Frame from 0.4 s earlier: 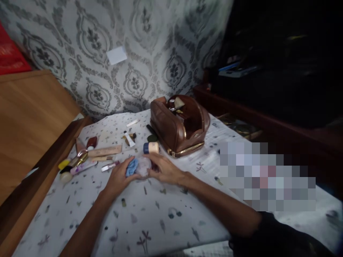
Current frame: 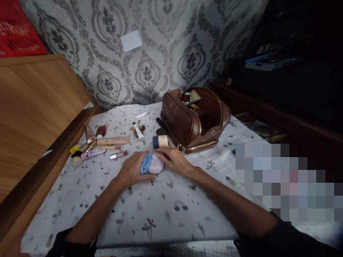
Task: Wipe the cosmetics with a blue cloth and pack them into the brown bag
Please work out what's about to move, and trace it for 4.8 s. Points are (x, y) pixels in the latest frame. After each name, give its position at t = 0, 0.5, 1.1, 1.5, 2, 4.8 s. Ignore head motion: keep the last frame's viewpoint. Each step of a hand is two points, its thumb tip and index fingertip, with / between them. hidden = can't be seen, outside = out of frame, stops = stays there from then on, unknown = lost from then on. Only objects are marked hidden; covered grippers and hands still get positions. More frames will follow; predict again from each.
blue cloth: (145, 163) (146, 164) (142, 161) (147, 159) (145, 156) (184, 119)
round pink compact: (155, 164) (157, 165) (156, 159) (158, 157) (159, 151) hidden
left hand: (155, 178)/(150, 154) (156, 177)/(145, 165) (150, 164)/(147, 156) (154, 168)/(153, 145) (154, 161)/(150, 141) (189, 119)/(194, 114)
right hand: (157, 155)/(154, 152) (156, 152)/(162, 160) (154, 173)/(151, 150) (154, 165)/(149, 152) (161, 161)/(150, 149) unknown

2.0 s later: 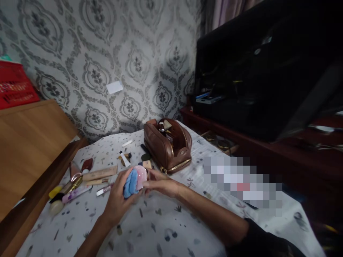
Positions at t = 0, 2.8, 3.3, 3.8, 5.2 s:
blue cloth: (130, 183) (159, 145) (159, 145) (158, 145) (142, 167)
round pink compact: (141, 177) hidden hidden hidden (177, 151)
left hand: (139, 187)/(134, 168) (162, 146)/(165, 141) (162, 146)/(165, 141) (162, 145)/(165, 141) (143, 167)/(145, 162)

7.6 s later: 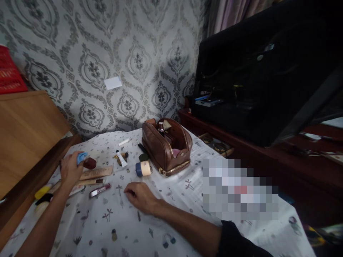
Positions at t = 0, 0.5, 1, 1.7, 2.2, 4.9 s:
blue cloth: (82, 158) (115, 175) (122, 188) (124, 188) (124, 187) (125, 190)
dark red bottle with white cap: (89, 163) (126, 186) (131, 192) (133, 185) (132, 183) (139, 198)
left hand: (81, 159)/(83, 153) (121, 175)/(125, 173) (126, 184)/(129, 183) (119, 182)/(122, 173) (129, 182)/(129, 175) (136, 203)/(135, 190)
right hand: (128, 195)/(123, 196) (121, 199)/(123, 175) (123, 203)/(122, 184) (128, 189)/(131, 180) (130, 184)/(128, 172) (137, 194)/(135, 178)

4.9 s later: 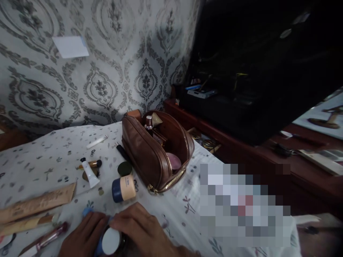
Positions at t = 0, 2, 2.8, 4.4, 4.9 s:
blue cloth: (94, 227) (99, 238) (98, 232) outside outside
dark red bottle with white cap: (115, 243) (117, 222) (118, 220) (107, 238) (130, 209)
left hand: (111, 246)/(110, 220) (113, 243)/(108, 218) (115, 240)/(109, 215) outside outside
right hand: outside/(107, 225) (166, 147)/(180, 156) (142, 208)/(136, 206) outside outside

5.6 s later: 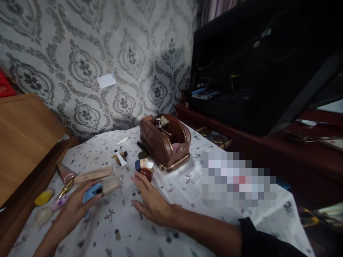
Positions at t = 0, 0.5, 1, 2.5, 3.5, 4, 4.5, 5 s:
blue cloth: (92, 192) (110, 185) (124, 185) (127, 191) (123, 190) (127, 189) (124, 190) (126, 197)
foundation bottle with black cap: (109, 186) (121, 193) (127, 190) (136, 191) (101, 205) (107, 200) (101, 207) (112, 201)
left hand: (99, 193)/(100, 185) (121, 188)/(120, 177) (121, 182)/(128, 180) (122, 181)/(133, 177) (127, 185)/(129, 183) (131, 187)/(132, 186) (129, 187)/(130, 184) (133, 198)/(134, 198)
right hand: (135, 203)/(130, 181) (133, 202)/(127, 187) (127, 202)/(125, 186) (130, 199)/(129, 180) (133, 191)/(132, 172) (134, 187)/(137, 167) (129, 196)/(136, 183) (133, 191)/(139, 179)

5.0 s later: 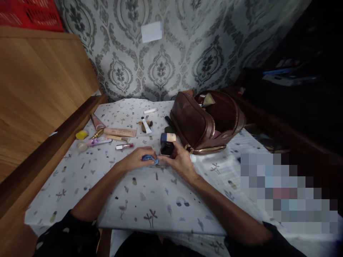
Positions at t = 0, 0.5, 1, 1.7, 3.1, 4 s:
blue cloth: (150, 158) (149, 150) (152, 160) (151, 161) (150, 153) (153, 158)
left hand: (157, 162)/(156, 162) (155, 150)/(155, 149) (156, 161)/(159, 162) (159, 163)/(158, 165) (157, 155)/(159, 138) (153, 150)/(160, 144)
right hand: (157, 156)/(164, 149) (158, 158)/(161, 146) (163, 156)/(161, 147) (161, 154)/(163, 150) (154, 161)/(159, 158) (155, 164)/(158, 149)

